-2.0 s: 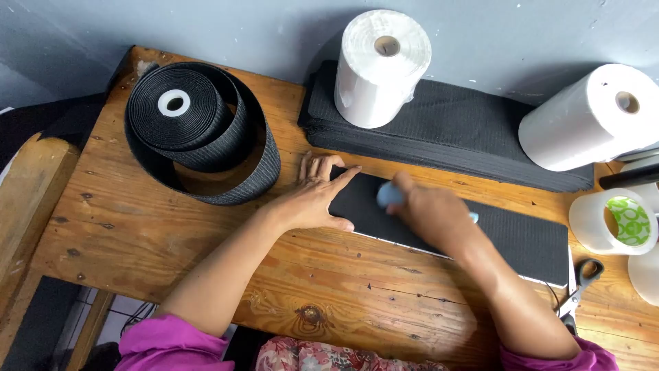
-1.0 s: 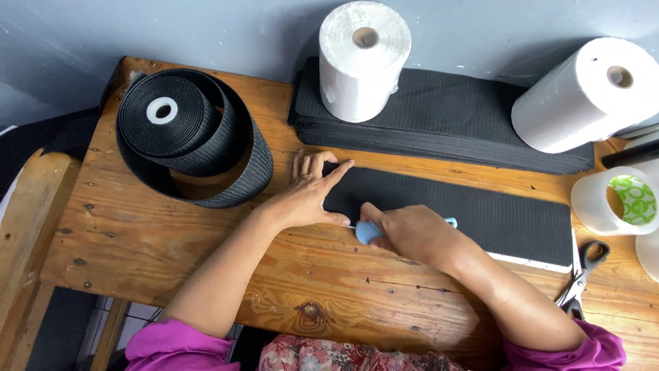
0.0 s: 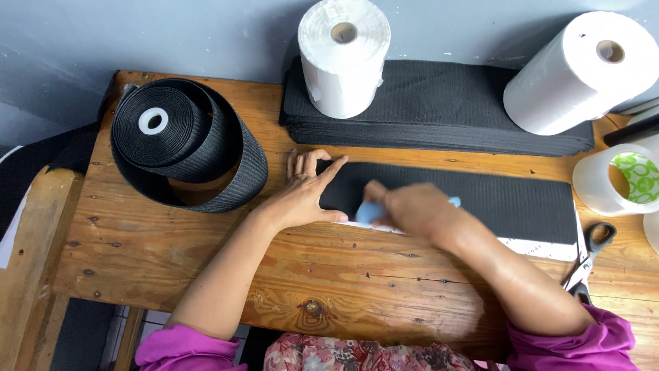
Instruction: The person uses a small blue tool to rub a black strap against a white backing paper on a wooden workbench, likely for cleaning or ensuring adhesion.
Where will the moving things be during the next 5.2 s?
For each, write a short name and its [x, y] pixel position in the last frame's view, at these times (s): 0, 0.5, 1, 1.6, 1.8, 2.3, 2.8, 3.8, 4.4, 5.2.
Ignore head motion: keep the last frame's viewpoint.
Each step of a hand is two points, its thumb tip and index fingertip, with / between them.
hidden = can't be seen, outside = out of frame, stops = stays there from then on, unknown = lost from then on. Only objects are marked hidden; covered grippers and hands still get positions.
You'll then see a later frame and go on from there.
small light blue brush: [379, 211] [372, 224] [378, 185] [399, 163] [381, 174] [406, 159] [323, 171] [359, 199] [390, 224] [403, 190]
flat black strap: [447, 201] [447, 198] [447, 195] [447, 194] [447, 195] [428, 198] [427, 199] [426, 195] [433, 206] [436, 194]
left hand: [347, 224]/[344, 158] [347, 222]/[345, 156] [349, 222]/[345, 157] [348, 223]/[344, 154] [349, 223]/[344, 155] [305, 222]/[303, 155] [314, 220]/[308, 159] [315, 215]/[314, 163] [314, 216]/[316, 165] [350, 210]/[358, 174]
right hand: [375, 223]/[375, 200] [368, 237]/[364, 212] [380, 194]/[384, 172] [394, 174]/[400, 151] [379, 181]/[388, 159] [402, 168]/[412, 149] [325, 179]/[326, 159] [364, 209]/[364, 191] [391, 234]/[388, 215] [405, 199]/[404, 179]

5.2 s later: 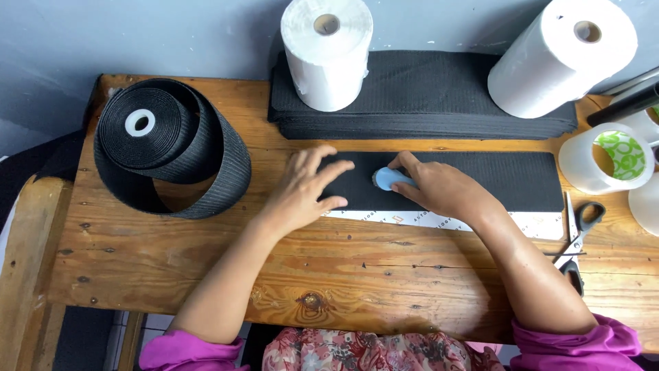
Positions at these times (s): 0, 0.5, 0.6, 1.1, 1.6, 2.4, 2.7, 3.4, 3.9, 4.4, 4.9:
small light blue brush: [395, 179] [391, 172] [389, 172] [375, 191] [370, 197] [371, 174] [390, 152] [402, 156] stops
left hand: [345, 202]/[350, 165] [347, 204]/[351, 172] [348, 204]/[350, 173] [349, 205]/[351, 172] [349, 205]/[350, 172] [346, 205]/[347, 169] [345, 204]/[347, 165] [363, 190]/[362, 184] [363, 188]/[360, 192] [355, 186]/[352, 185] [360, 193]/[358, 191]
right hand: [399, 187]/[396, 168] [396, 181]/[395, 163] [392, 182]/[393, 164] [378, 203]/[377, 185] [369, 207]/[371, 189] [371, 183]/[371, 166] [391, 163]/[396, 146] [407, 165]/[411, 152] stops

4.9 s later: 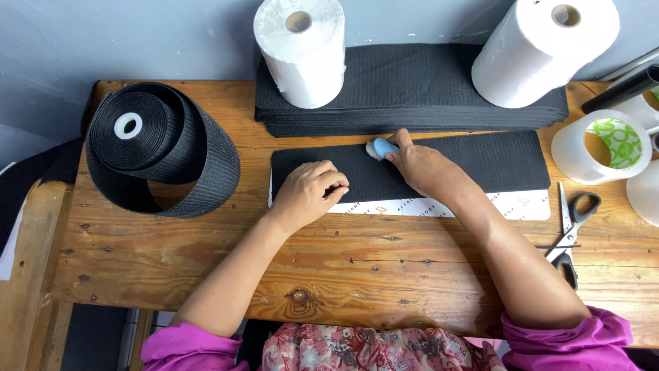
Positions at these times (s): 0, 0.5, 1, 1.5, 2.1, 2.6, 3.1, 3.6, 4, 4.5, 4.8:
left hand: [344, 189]/[342, 187] [348, 182]/[344, 189] [310, 167]/[308, 166] [344, 185]/[338, 189] [346, 183]/[342, 188] [323, 181]/[318, 178] [335, 160]/[333, 161] [345, 145]/[342, 152] [317, 152]/[315, 151] [342, 146]/[344, 153] [345, 152]/[339, 154]

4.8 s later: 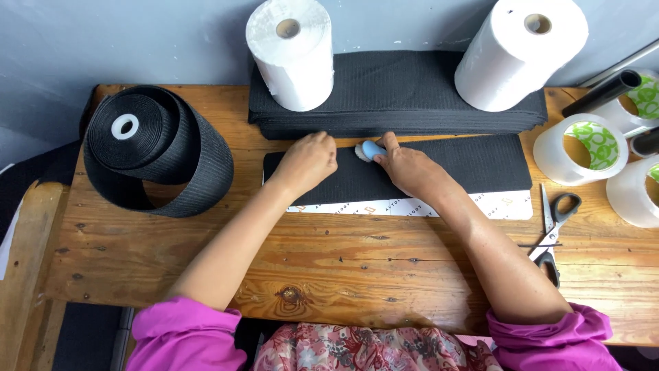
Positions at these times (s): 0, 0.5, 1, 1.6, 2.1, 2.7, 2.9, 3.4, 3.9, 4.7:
small light blue brush: [375, 150] [374, 152] [373, 151] [374, 153] [373, 152] [346, 179] [347, 178] [345, 187] [366, 156] [359, 161]
left hand: [336, 155]/[331, 156] [281, 193]/[282, 190] [291, 192]/[286, 196] [300, 324]/[289, 317] [317, 213]/[322, 172] [324, 208]/[319, 154] [323, 209]/[319, 153] [325, 206]/[320, 150] [325, 205]/[322, 150] [323, 204]/[324, 157]
right hand: [377, 158]/[382, 147] [377, 158]/[383, 149] [376, 159]/[382, 149] [377, 159]/[388, 158] [376, 160]/[383, 150] [347, 190]/[347, 171] [350, 189]/[347, 170] [347, 195]/[344, 179] [366, 165]/[367, 147] [359, 171]/[357, 154]

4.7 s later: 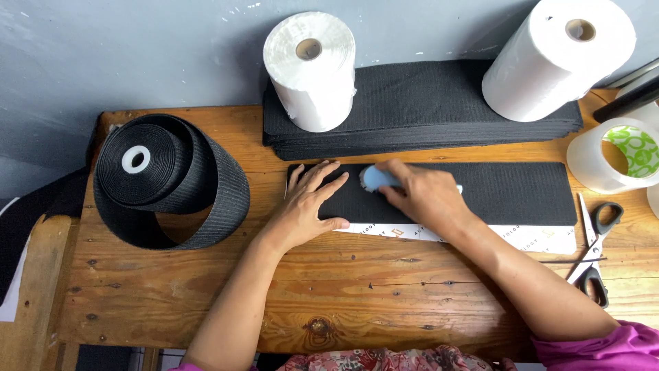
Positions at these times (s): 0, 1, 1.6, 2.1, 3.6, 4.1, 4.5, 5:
small light blue brush: [385, 179] [363, 206] [368, 193] [382, 173] [405, 166] [407, 168] [391, 169] [391, 164]
right hand: [386, 190]/[383, 172] [363, 219]/[360, 199] [368, 205]/[367, 187] [386, 183]/[383, 166] [405, 175]/[405, 156] [411, 179]/[410, 163] [398, 179]/[397, 168] [396, 174]/[394, 163]

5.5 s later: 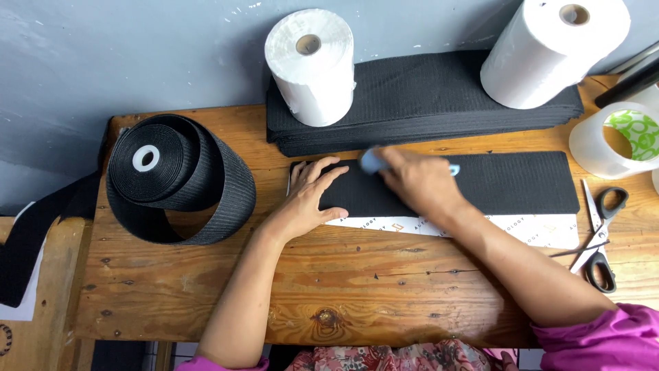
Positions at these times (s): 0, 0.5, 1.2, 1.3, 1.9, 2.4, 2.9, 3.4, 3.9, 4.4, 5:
small light blue brush: [381, 162] [386, 165] [385, 170] [370, 201] [368, 184] [367, 174] [363, 180] [367, 190] [367, 200] [369, 202] [377, 189]
right hand: [389, 171]/[382, 159] [394, 174]/[390, 163] [391, 183]/[387, 163] [373, 210]/[364, 196] [369, 194]/[366, 181] [371, 183]/[368, 170] [366, 187]/[366, 181] [368, 200]/[368, 190] [370, 209]/[366, 195] [371, 209]/[363, 196] [382, 198]/[368, 177]

